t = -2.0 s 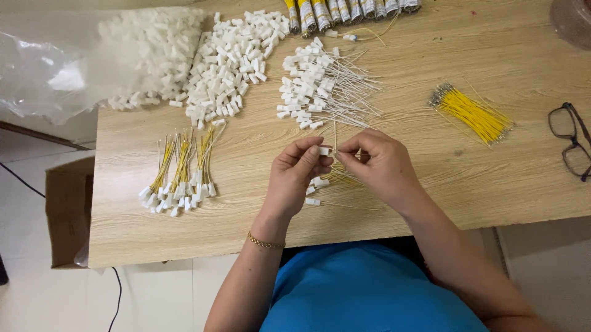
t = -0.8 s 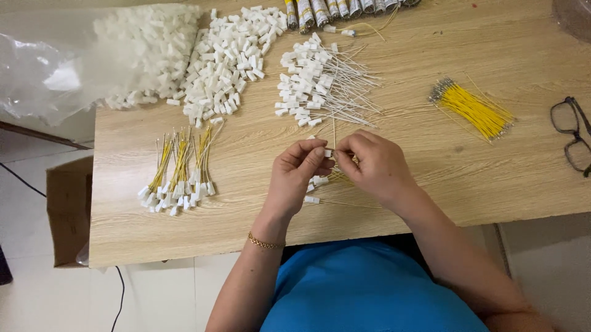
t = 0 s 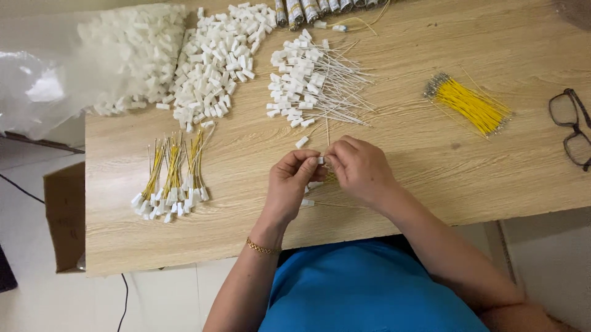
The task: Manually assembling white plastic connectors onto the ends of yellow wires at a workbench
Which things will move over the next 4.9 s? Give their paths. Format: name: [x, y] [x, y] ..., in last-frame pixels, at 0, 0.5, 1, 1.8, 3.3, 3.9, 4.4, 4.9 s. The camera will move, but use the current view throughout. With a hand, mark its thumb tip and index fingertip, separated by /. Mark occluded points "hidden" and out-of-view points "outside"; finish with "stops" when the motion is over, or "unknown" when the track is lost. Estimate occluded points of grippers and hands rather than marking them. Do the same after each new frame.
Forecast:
small bunch of yellow wires: hidden hidden [455, 94] [505, 56] [358, 116] [354, 135] [347, 139] [336, 153]
white connector with white wire: hidden hidden [294, 110] [240, 103] [324, 127] [317, 141] [318, 145] [322, 159]
left hand: [314, 159]/[316, 155] [296, 116]/[295, 106] [299, 116]/[298, 110] [247, 108]/[244, 98] [321, 127]/[324, 121] [307, 139]/[309, 127] [307, 144]/[308, 133] [313, 159]/[314, 154]
right hand: [329, 156]/[332, 159] [355, 134]/[356, 131] [447, 104]/[458, 91] [507, 57]/[499, 62] [343, 119]/[341, 116] [337, 142]/[337, 135] [330, 147]/[328, 146] [328, 159]/[328, 156]

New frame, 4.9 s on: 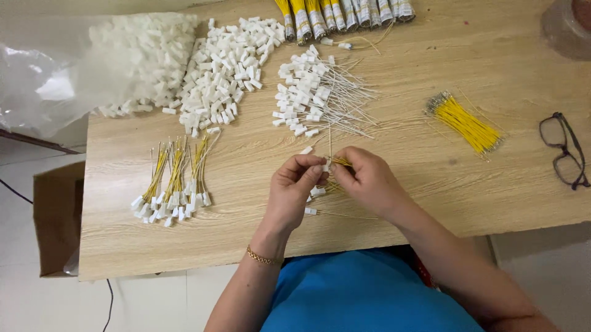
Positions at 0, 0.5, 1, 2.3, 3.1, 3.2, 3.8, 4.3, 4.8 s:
small bunch of yellow wires: [342, 162] [360, 153] [377, 128] [357, 150] [352, 152] [353, 152] [351, 152] [343, 153] [339, 155]
white connector with white wire: [307, 150] [307, 150] [307, 149] [324, 152] [319, 153] [319, 152] [316, 152] [315, 159] [319, 164]
left hand: [318, 167]/[319, 162] [314, 174]/[313, 167] [308, 155]/[302, 144] [319, 149]/[322, 146] [312, 151]/[316, 144] [313, 152]/[315, 141] [308, 153]/[309, 139] [312, 159]/[312, 144] [315, 163]/[315, 153]
right hand: [334, 168]/[334, 165] [354, 145]/[345, 151] [377, 127]/[368, 133] [334, 148]/[334, 145] [336, 151]/[333, 150] [336, 152]/[334, 152] [335, 153]/[336, 154] [335, 157]/[335, 161] [328, 162]/[332, 166]

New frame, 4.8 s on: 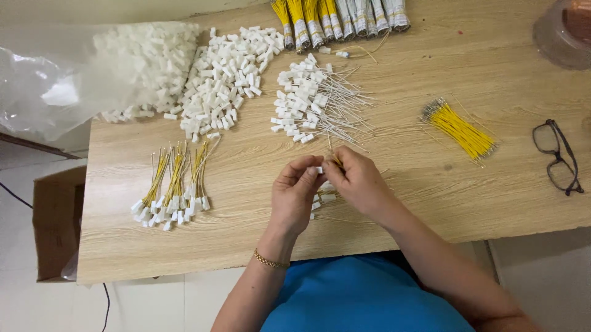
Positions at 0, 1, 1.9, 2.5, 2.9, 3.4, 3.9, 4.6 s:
small bunch of yellow wires: [337, 160] [385, 126] [355, 147] [352, 159] stops
white connector with white wire: hidden hidden [287, 132] [323, 155] [322, 158] [314, 156] [317, 159] [318, 159]
left hand: [314, 168]/[314, 158] [298, 161]/[301, 151] [287, 138]/[289, 130] [321, 156]/[325, 149] [319, 157]/[321, 149] [321, 162]/[314, 148] [323, 163]/[317, 150] [310, 158]/[312, 149]
right hand: [326, 167]/[330, 171] [376, 129]/[364, 128] [339, 148]/[337, 144] [332, 157]/[331, 152] [332, 159]/[332, 157] [338, 154]/[338, 152] [336, 158]/[337, 155] [339, 161]/[337, 164]

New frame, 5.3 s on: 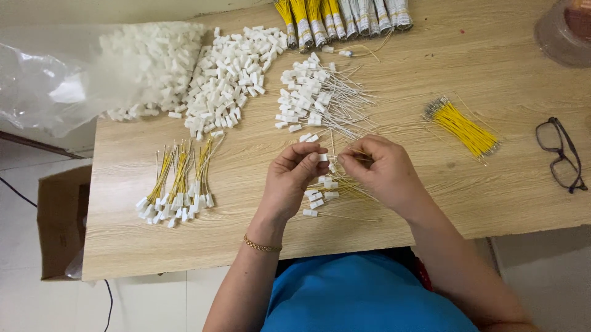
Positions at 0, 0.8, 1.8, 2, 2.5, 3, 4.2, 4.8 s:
small bunch of yellow wires: [360, 156] [352, 159] [342, 166] [359, 155] [380, 137] [361, 146] [348, 156] [346, 160]
white connector with white wire: hidden [313, 139] [313, 139] [313, 139] [314, 140] [311, 142] [325, 158] [326, 162]
left hand: [314, 156]/[317, 147] [317, 161]/[317, 153] [317, 165]/[319, 162] [323, 169]/[322, 163] [316, 146]/[312, 138] [314, 148]/[313, 132] [316, 161]/[321, 152] [320, 165]/[323, 158]
right hand: [340, 159]/[345, 158] [341, 163]/[341, 163] [333, 171]/[334, 167] [350, 148]/[345, 151] [371, 134]/[370, 136] [341, 145]/[344, 139] [339, 159]/[339, 156] [342, 163]/[337, 164]

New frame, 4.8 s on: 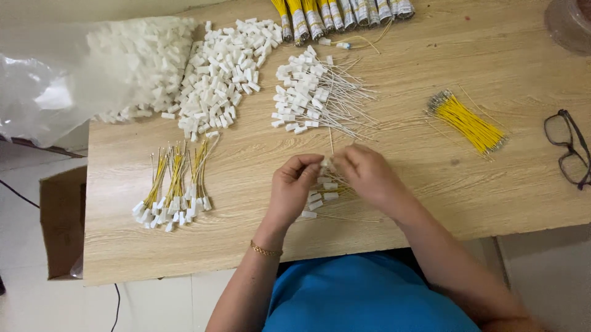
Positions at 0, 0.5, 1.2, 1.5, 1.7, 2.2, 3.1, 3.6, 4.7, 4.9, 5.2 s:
small bunch of yellow wires: [344, 160] [373, 142] [360, 158] [350, 164] [347, 164] [347, 166] [351, 162] [346, 165] hidden hidden hidden
white connector with white wire: hidden [309, 123] [313, 154] [318, 160] [322, 160] [324, 158] [325, 158] [330, 162] hidden hidden hidden
left hand: [318, 165]/[321, 158] [316, 129]/[314, 120] [319, 157]/[317, 143] [313, 158]/[317, 148] [315, 157]/[318, 148] [317, 156]/[318, 147] [318, 156]/[320, 148] [323, 157]/[326, 151] [300, 187]/[290, 167] [287, 190]/[280, 168] [302, 188]/[300, 165]
right hand: [340, 164]/[336, 165] [364, 135]/[360, 138] [344, 158]/[344, 154] [335, 163]/[337, 163] [335, 160]/[338, 164] [338, 160]/[340, 167] [341, 161]/[338, 157] [337, 161]/[342, 163] [335, 194]/[335, 164] [336, 221]/[342, 166] [352, 202]/[353, 180]

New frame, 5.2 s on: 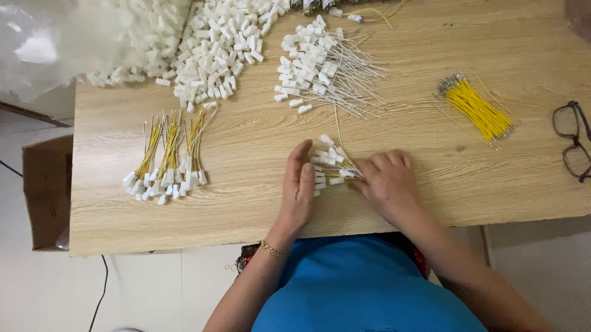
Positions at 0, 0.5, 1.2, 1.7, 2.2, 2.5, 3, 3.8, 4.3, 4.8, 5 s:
bunch of yellow and white wires with white connectors: [338, 170] [332, 172] [332, 169] [330, 168] [328, 166] [326, 165] [331, 172] [314, 175] [147, 160] [156, 165] [156, 165]
left hand: [307, 166]/[305, 141] [300, 158]/[300, 136] [311, 154]/[317, 131] [307, 157]/[317, 135] [304, 156]/[316, 136] [302, 156]/[313, 136] [316, 187]/[306, 166] [303, 170]/[303, 172] [147, 168]/[144, 165] [251, 126]/[243, 110] [282, 125]/[278, 103]
right hand: [355, 184]/[357, 161] [341, 185]/[340, 162] [343, 180]/[348, 172] [340, 170]/[334, 161] [335, 178]/[339, 170] [330, 169]/[333, 160] [348, 181]/[355, 178] [366, 157]/[369, 148] [373, 157]/[377, 150] [397, 137]/[395, 134] [460, 108]/[464, 100]

